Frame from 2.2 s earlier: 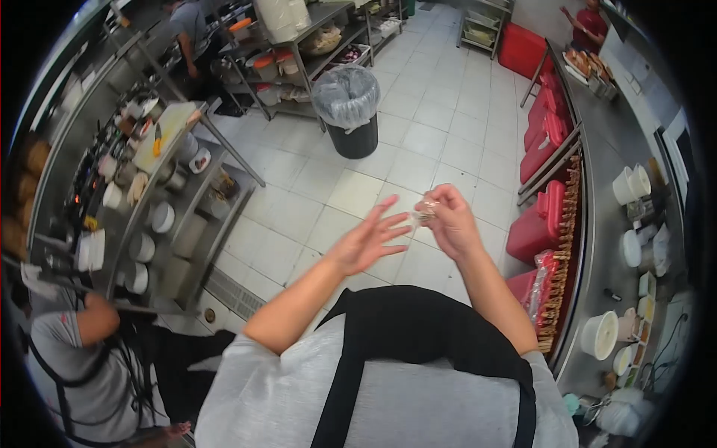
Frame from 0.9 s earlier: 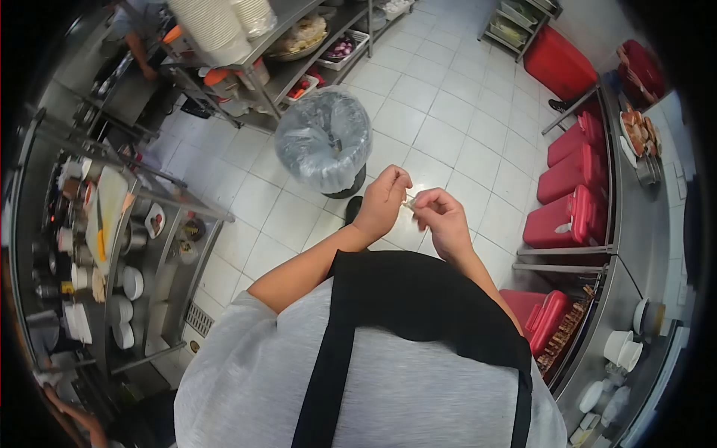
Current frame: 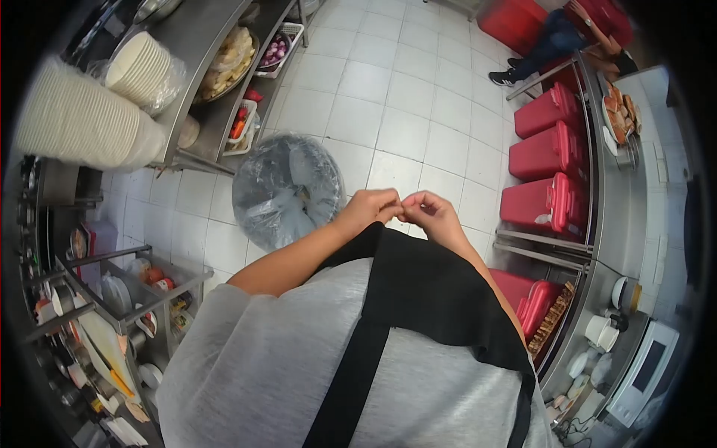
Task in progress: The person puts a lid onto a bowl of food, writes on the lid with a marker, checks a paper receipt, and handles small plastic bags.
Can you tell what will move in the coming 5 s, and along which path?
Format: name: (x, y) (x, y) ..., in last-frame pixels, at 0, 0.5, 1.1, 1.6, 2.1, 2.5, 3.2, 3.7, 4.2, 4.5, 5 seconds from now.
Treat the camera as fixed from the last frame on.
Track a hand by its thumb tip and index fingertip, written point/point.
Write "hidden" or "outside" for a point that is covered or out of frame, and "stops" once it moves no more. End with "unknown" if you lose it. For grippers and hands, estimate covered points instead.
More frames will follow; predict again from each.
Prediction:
small crumpled clear plastic piece: (401, 209) (466, 296) hidden hidden hidden hidden hidden hidden hidden hidden hidden
left hand: (402, 211)/(395, 211) (302, 181)/(303, 174) (396, 242)/(395, 233) (431, 303)/(432, 293) (495, 324)/(497, 316) (482, 396)/(485, 392) outside outside outside outside outside
right hand: (406, 208)/(406, 203) (458, 296)/(463, 287) (404, 388)/(402, 388) (426, 406)/(419, 408) (423, 427)/(421, 427) (352, 413)/(353, 413) outside outside outside outside outside

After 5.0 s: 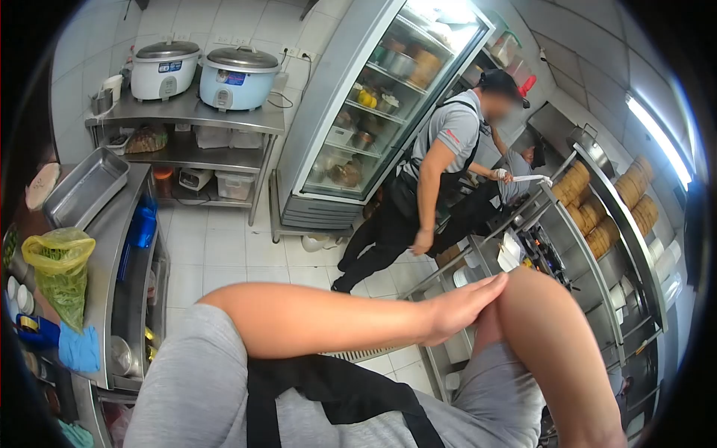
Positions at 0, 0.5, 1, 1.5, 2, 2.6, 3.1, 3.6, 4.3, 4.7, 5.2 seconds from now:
left hand: (505, 274)/(513, 281) (584, 362)/(588, 285) outside/(562, 390) outside/(559, 415) unknown

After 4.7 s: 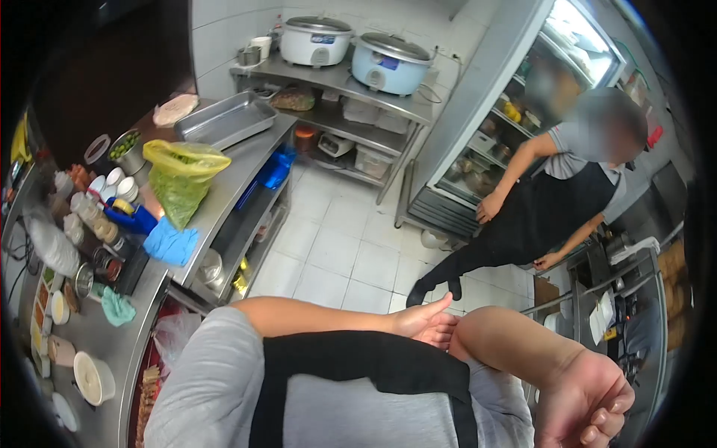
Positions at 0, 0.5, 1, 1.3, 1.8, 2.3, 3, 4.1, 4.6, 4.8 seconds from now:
strip of clear tape: hidden hidden hidden hidden hidden hidden hidden (140, 216) (135, 188) (75, 265)
left hand: (450, 292)/(468, 326) (462, 286)/(480, 322) (372, 316)/(386, 308) (370, 315)/(381, 303) (317, 224)/(328, 208) (237, 264)/(249, 253) (147, 222)/(164, 219) (142, 208)/(146, 214) (135, 189)/(129, 192) (80, 264)/(70, 270)

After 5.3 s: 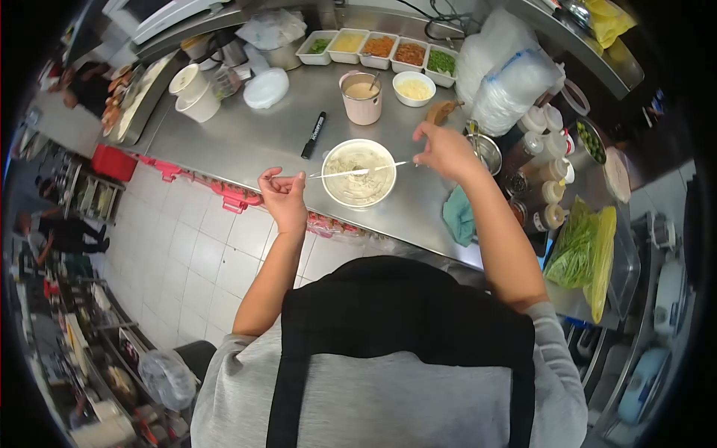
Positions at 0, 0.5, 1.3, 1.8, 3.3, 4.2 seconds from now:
white paper food bowl with clear lid: (358, 174) (353, 175) (389, 166) stops
black marker: (314, 134) (314, 134) (316, 135) (309, 114) (567, 226) (426, 173)
black marker cap: (307, 150) (307, 150) (313, 148) (288, 131) (313, 174) hidden
strip of clear tape: (356, 171) (355, 175) hidden hidden (391, 171) (391, 171)
left hand: (301, 175)/(279, 171) (320, 171)/(310, 153) (326, 151)/(318, 126) (293, 126)/(300, 121) (318, 183)/(337, 171) (330, 181)/(361, 170)
right hand: (417, 162)/(420, 144) (390, 175)/(397, 165) (442, 175)/(439, 167) (354, 188)/(362, 178) (611, 246)/(585, 214) (426, 141)/(418, 155)

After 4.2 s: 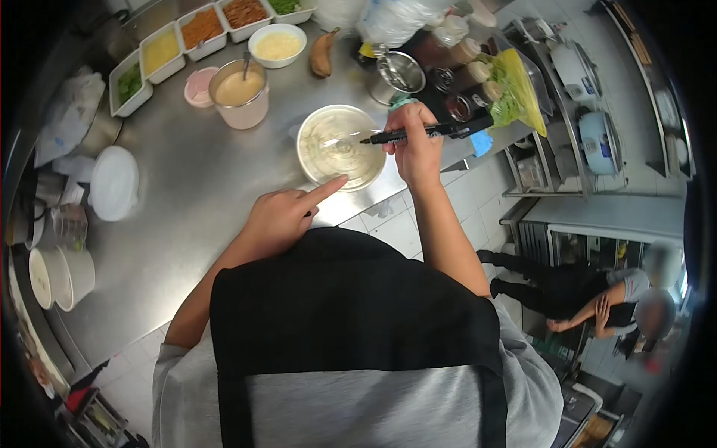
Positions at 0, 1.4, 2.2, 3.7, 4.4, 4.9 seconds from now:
black marker: (406, 133) (364, 143) (369, 139) (377, 139) (381, 139) (401, 138)
left hand: (309, 214)/(341, 179) (294, 215)/(332, 180) (295, 216)/(332, 180) (299, 220)/(332, 179) stops
right hand: (408, 106)/(401, 124) (342, 123)/(348, 137) (355, 118)/(359, 136) (362, 117)/(366, 136) (372, 117)/(374, 133) (390, 115)/(391, 133)

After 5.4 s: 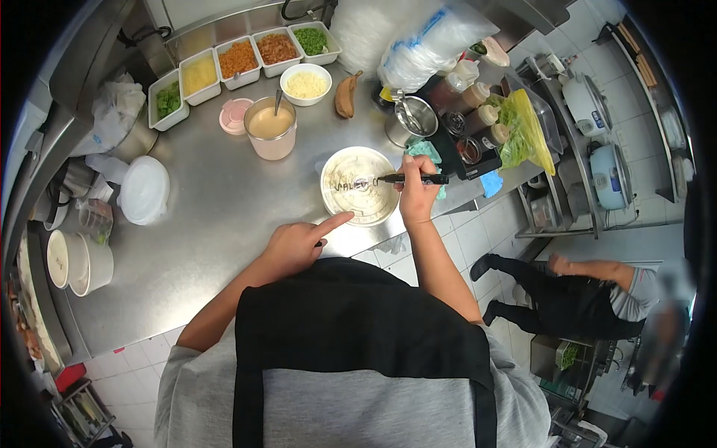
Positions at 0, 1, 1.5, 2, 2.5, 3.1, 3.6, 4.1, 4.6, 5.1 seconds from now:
white paper food bowl with clear lid: (358, 186) (358, 186) (358, 186) (354, 191) (349, 183) (356, 186) (244, 246) (207, 232) (207, 225) (202, 197)
black marker: (412, 178) (379, 234) (415, 223) (445, 214) (407, 169) (382, 173) (358, 177) (369, 170) (364, 176) (374, 163)
black marker cap: (318, 243) (344, 247) (389, 223) (428, 202) (400, 156) (373, 163) (348, 170) (361, 160) (352, 168) (368, 153)
strip of clear tape: (358, 185) (358, 185) (358, 185) (353, 188) (350, 180) (357, 185) (241, 242) (201, 226) (202, 219) (200, 194)
left hand: (320, 246)/(349, 213) (365, 257)/(362, 207) (434, 392)/(448, 356) (332, 178)/(338, 156) (297, 215)/(287, 181) (339, 181)/(321, 162) (218, 256)/(210, 257) (184, 249)/(186, 258) (180, 245)/(189, 248) (174, 219)/(158, 233)
right hand: (406, 158)/(407, 175) (352, 233)/(366, 230) (441, 321)/(474, 309) (456, 221)/(456, 215) (420, 181)/(422, 167) (391, 170)/(392, 156) (372, 184)/(370, 167) (384, 184)/(380, 170) (382, 187)/(381, 171) (381, 188)/(376, 178)

